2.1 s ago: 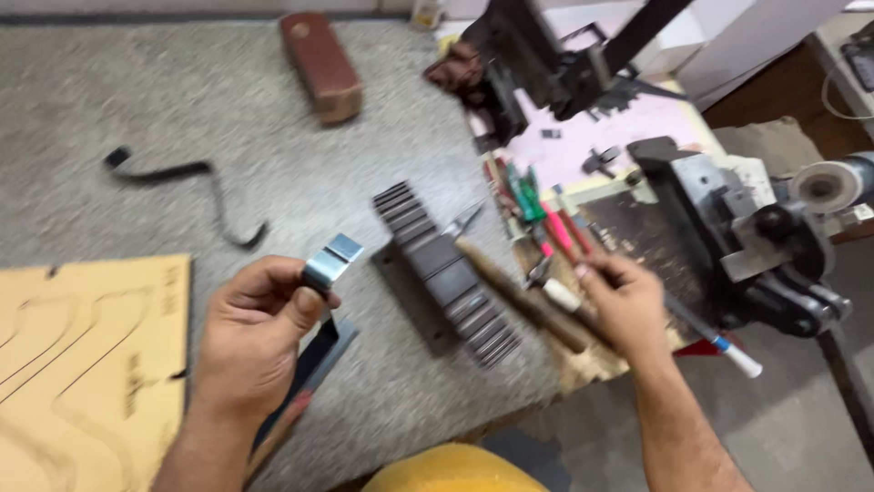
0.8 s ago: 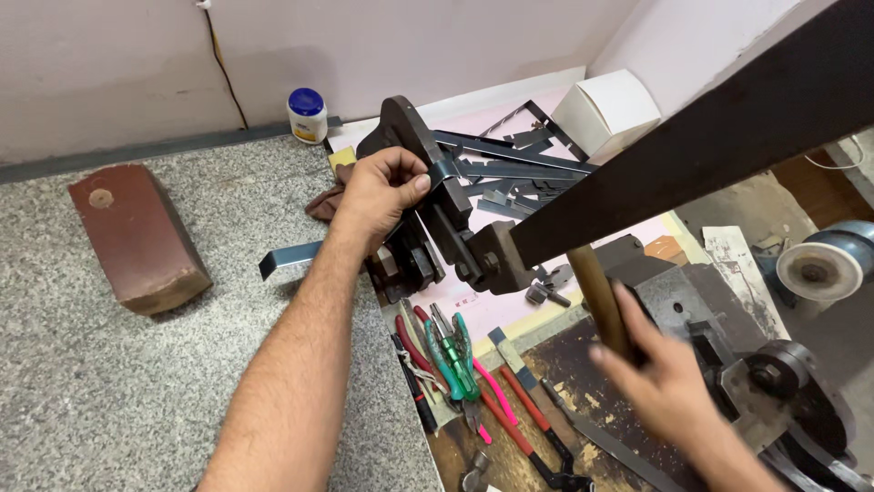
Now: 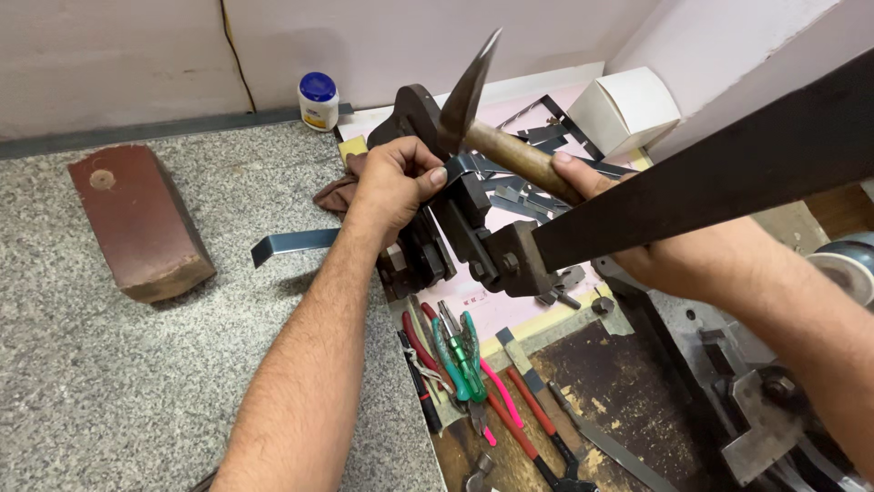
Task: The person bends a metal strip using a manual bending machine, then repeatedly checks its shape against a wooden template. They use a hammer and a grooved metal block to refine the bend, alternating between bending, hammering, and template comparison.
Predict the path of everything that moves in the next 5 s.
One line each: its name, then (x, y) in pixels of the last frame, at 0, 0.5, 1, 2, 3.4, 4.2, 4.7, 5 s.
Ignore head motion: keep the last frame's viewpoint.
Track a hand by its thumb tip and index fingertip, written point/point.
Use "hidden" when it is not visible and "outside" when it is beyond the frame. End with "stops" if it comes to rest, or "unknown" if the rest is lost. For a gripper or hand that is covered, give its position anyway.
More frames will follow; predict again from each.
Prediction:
bent blue steel strip: (341, 236) (357, 237) (357, 241) (140, 255) outside outside outside outside
large wooden-handled pointed hammer: (519, 154) (530, 155) (519, 154) (533, 488) hidden hidden hidden hidden
left hand: (448, 173)/(439, 170) (448, 175)/(424, 160) (449, 181)/(425, 168) (72, 120)/(105, 122) outside outside outside outside
right hand: (589, 216)/(550, 159) (583, 238)/(572, 158) (578, 235)/(562, 157) outside outside outside outside outside

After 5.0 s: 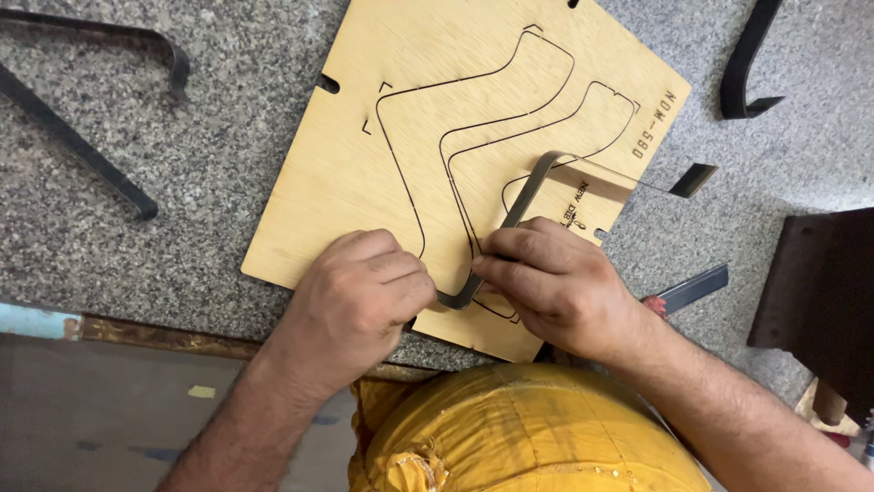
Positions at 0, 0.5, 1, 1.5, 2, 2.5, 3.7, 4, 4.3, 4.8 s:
bent blue steel strip: (535, 178) (547, 185) (523, 178) (544, 183) (545, 185) (559, 186) (865, 436) outside outside outside
small hammer with white-taped handle: hidden hidden hidden hidden hidden hidden (781, 316) (828, 378) outside outside
left hand: (410, 295)/(416, 301) (411, 296)/(411, 307) (406, 299)/(410, 303) (424, 294)/(423, 300) (424, 290)/(421, 295) (426, 296)/(429, 298) (851, 440)/outside outside outside outside
right hand: (494, 289)/(480, 264) (500, 281)/(480, 265) (509, 279)/(484, 258) (520, 286)/(495, 263) (516, 282)/(496, 263) (529, 292)/(503, 269) (788, 361)/(802, 366) (857, 439)/(837, 430) outside outside

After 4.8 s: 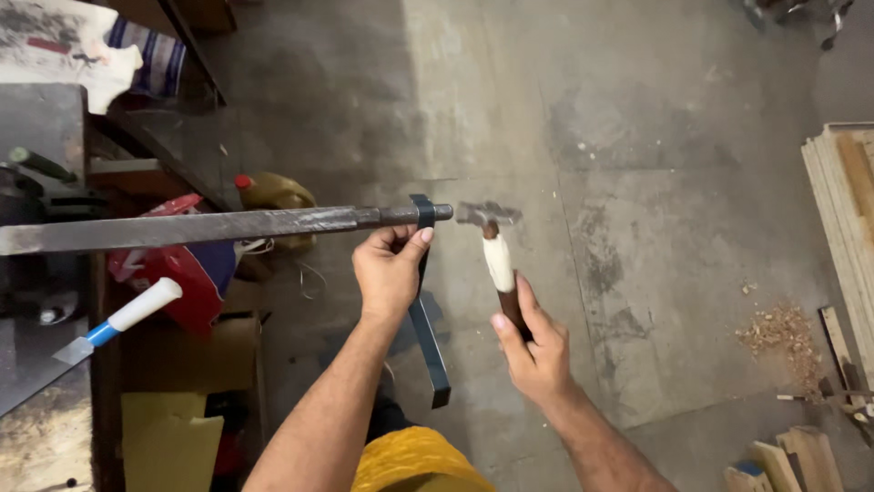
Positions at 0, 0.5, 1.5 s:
bent blue steel strip: (419, 314) (424, 324) (440, 314)
left hand: (427, 237)/(420, 241) (432, 239)/(426, 243) (443, 225)/(437, 227)
right hand: (502, 324)/(519, 281) (490, 319)/(508, 278) (499, 299)/(513, 261)

